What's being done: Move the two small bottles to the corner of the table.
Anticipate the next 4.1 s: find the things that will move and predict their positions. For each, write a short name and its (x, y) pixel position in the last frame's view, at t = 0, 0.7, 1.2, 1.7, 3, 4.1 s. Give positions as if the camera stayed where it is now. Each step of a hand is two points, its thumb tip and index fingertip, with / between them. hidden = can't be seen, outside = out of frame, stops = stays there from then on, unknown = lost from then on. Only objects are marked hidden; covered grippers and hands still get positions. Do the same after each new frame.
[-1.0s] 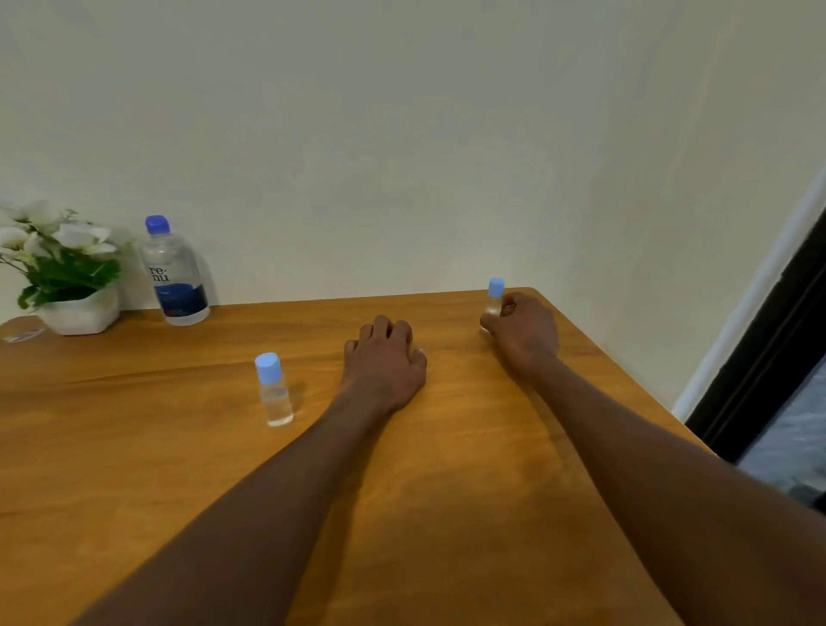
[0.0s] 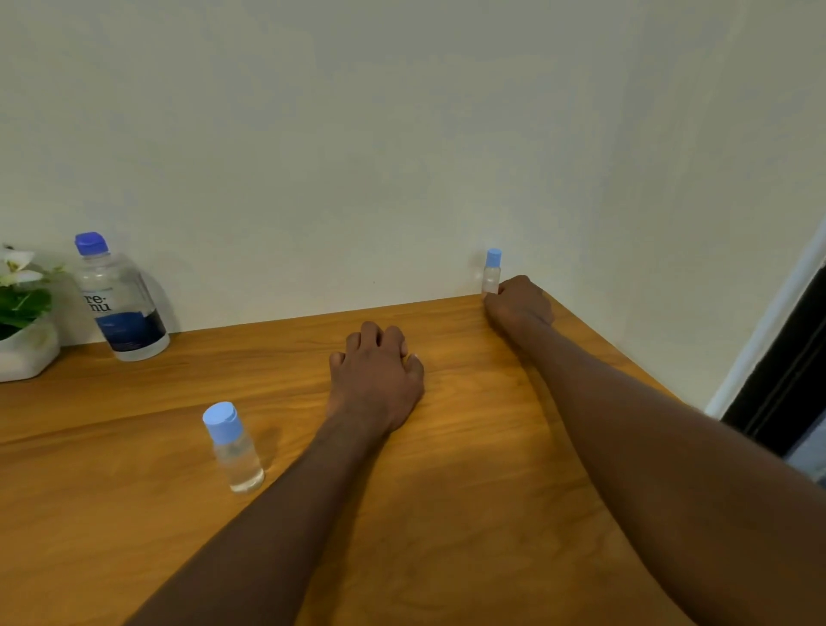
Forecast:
small clear bottle with light blue cap: (234, 447) (234, 447) (234, 447) (234, 447) (479, 284) (473, 274)
left hand: (413, 350)/(403, 349) (413, 354)/(400, 355) (267, 596)/(289, 573) (183, 589)/(183, 499) (435, 359)/(420, 330) (433, 358)/(418, 330)
right hand: (488, 295)/(500, 301) (455, 353)/(489, 320) (359, 493)/(374, 471) (191, 483)/(255, 430) (468, 302)/(489, 302) (478, 301)/(485, 304)

